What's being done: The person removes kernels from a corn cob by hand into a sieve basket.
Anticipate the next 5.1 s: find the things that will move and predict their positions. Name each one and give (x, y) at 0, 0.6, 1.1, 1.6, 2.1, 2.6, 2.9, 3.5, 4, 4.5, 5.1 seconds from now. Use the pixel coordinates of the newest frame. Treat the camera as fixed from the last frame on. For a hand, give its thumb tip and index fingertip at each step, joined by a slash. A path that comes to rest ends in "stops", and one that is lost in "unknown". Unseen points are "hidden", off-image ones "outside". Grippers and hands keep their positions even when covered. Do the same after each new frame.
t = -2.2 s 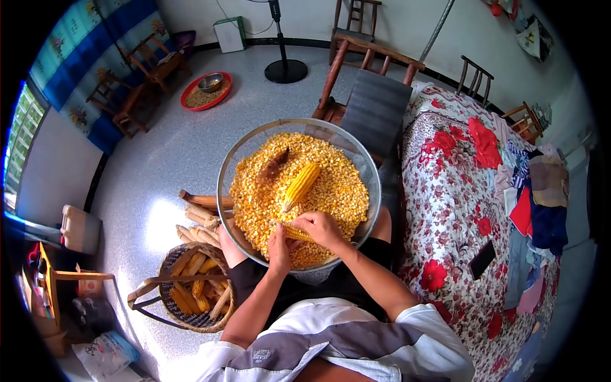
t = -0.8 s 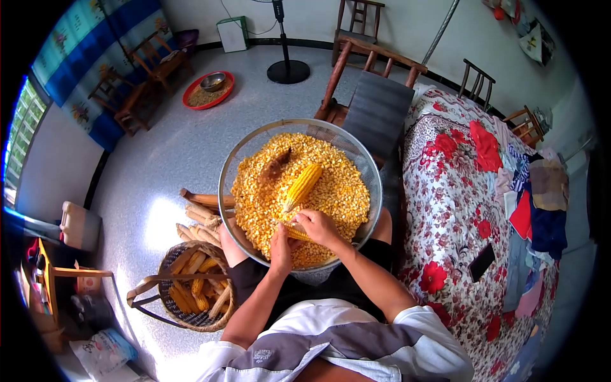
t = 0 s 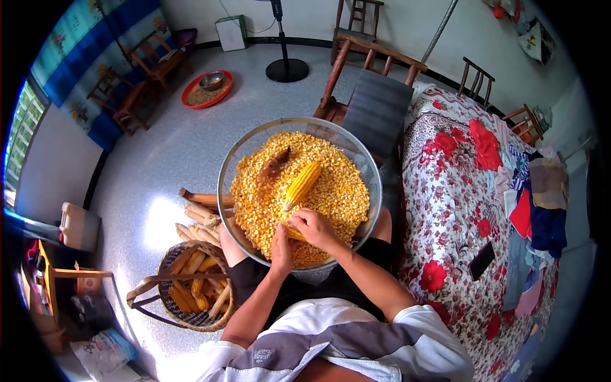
partly shelled yellow corn cob: (298, 234) (297, 233) (297, 233) (300, 226) (301, 223) (304, 222) stops
left hand: (278, 224)/(292, 228) (277, 226)/(291, 228) (279, 225)/(293, 225) (268, 222)/(285, 217) (271, 221)/(289, 217) (271, 221)/(290, 219) (273, 220)/(292, 219) (276, 221)/(293, 219) stops
right hand: (292, 219)/(294, 218) (291, 218)/(292, 218) (287, 217)/(291, 219) (320, 199)/(323, 173) (321, 211)/(314, 210) (334, 201)/(318, 205) (331, 205)/(321, 210) (318, 209)/(317, 213) (329, 201)/(322, 212) (328, 207)/(319, 209) (319, 207)/(320, 213)

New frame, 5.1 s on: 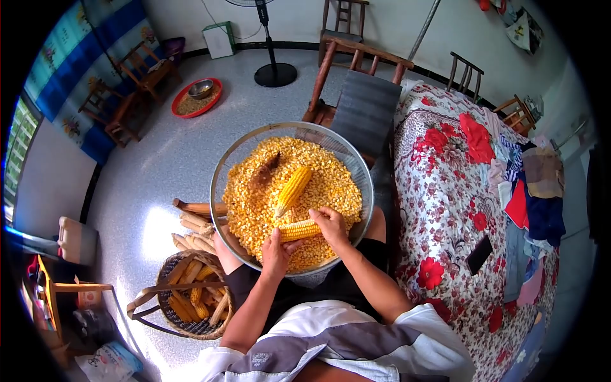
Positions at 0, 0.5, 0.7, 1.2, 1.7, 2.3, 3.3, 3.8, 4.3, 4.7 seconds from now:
right hand: (311, 211)/(312, 217) (301, 224)/(302, 219) (301, 224)/(300, 222) (305, 215)/(305, 219) (301, 221)/(300, 222) (304, 223)/(303, 227) (294, 225)/(295, 223) (292, 224)/(296, 224) (289, 225)/(292, 226) (285, 227)/(290, 230)

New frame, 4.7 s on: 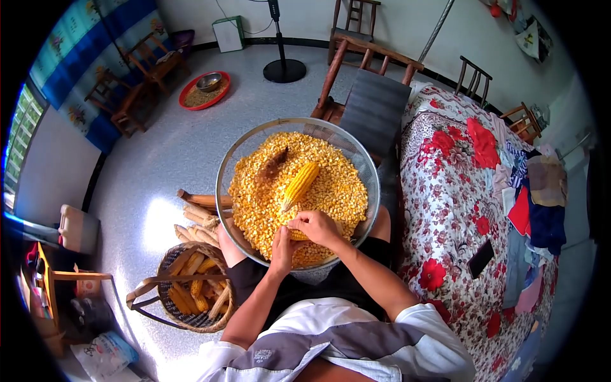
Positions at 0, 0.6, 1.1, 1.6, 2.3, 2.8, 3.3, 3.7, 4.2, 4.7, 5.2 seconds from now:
partly shelled yellow corn cob: (303, 235) (303, 235) (304, 221) (305, 221) stops
left hand: (282, 227)/(294, 227) (285, 229)/(295, 228) (266, 223)/(289, 219) (272, 221)/(292, 221) (272, 221)/(290, 221) (274, 222)/(293, 222) (275, 222)/(292, 221) stops
right hand: (291, 222)/(295, 225) (293, 220)/(299, 223) (328, 206)/(319, 204) (328, 205)/(319, 209) (332, 205)/(320, 209) (324, 208)/(321, 211) (326, 202)/(321, 208) (321, 206)/(321, 210) (317, 212)/(321, 212) (322, 203)/(319, 207) (312, 212)/(315, 214)

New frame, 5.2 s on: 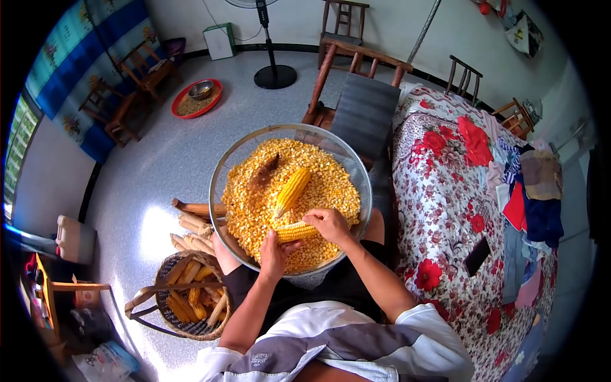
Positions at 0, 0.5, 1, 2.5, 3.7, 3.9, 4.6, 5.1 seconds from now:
right hand: (304, 218)/(308, 219) (300, 227)/(302, 221) (301, 220)/(306, 223) (290, 231)/(289, 231) (288, 232)/(287, 228) (285, 232)/(286, 230) (300, 212)/(298, 213) (324, 211)/(313, 205)

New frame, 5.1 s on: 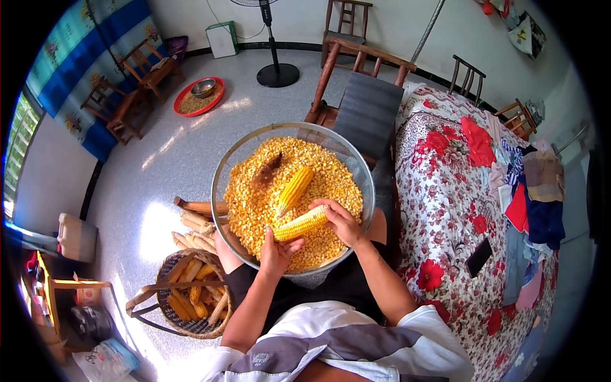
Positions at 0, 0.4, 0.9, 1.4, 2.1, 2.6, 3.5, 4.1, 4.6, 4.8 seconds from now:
partly shelled yellow corn cob: (302, 223) (306, 225) (304, 224) (307, 226) (307, 228) (310, 227) (304, 235) (300, 240) stops
left hand: (267, 228)/(290, 227) (276, 228)/(295, 234) (274, 228)/(294, 234) (279, 229)/(295, 233) (280, 229)/(295, 235) (286, 231)/(297, 236) (298, 239)/(301, 248) (291, 234)/(296, 248) stops
right hand: (326, 210)/(315, 205) (328, 205)/(319, 207) (329, 201)/(320, 204) (329, 203)/(325, 206) (317, 216)/(321, 209) (327, 204)/(324, 206) (303, 213)/(302, 206) (301, 216)/(295, 210) (299, 215)/(294, 211) (296, 217)/(292, 211)

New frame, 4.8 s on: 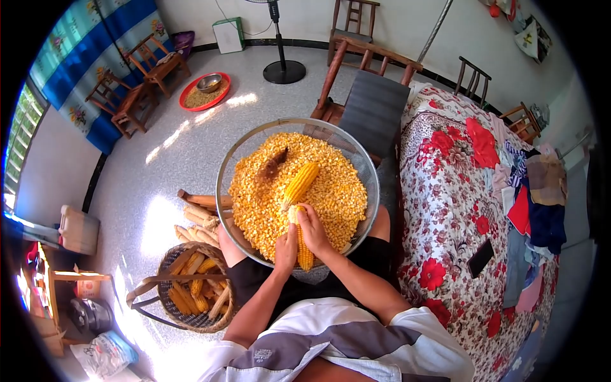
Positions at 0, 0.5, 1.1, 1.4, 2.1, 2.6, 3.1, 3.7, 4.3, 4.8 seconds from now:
partly shelled yellow corn cob: (303, 238) (315, 223) (316, 226) (319, 223) (317, 224) (319, 222) (315, 225) (311, 228) (306, 232) (301, 235)
left hand: (291, 226)/(299, 243) (293, 228)/(305, 232) (305, 233)/(309, 245) (306, 232)/(310, 238) (307, 237)/(311, 240) (304, 233)/(312, 238) (306, 236)/(309, 244) (303, 233)/(308, 243) (299, 233)/(300, 232) (293, 229)/(299, 231)
right hand: (301, 211)/(297, 206) (331, 197)/(315, 201) (325, 200)/(319, 202) (330, 199)/(322, 200) (327, 198)/(321, 199) (332, 198)/(321, 200) (326, 201)/(315, 201) (321, 203)/(310, 202) (314, 209)/(308, 200) (305, 215)/(303, 201)

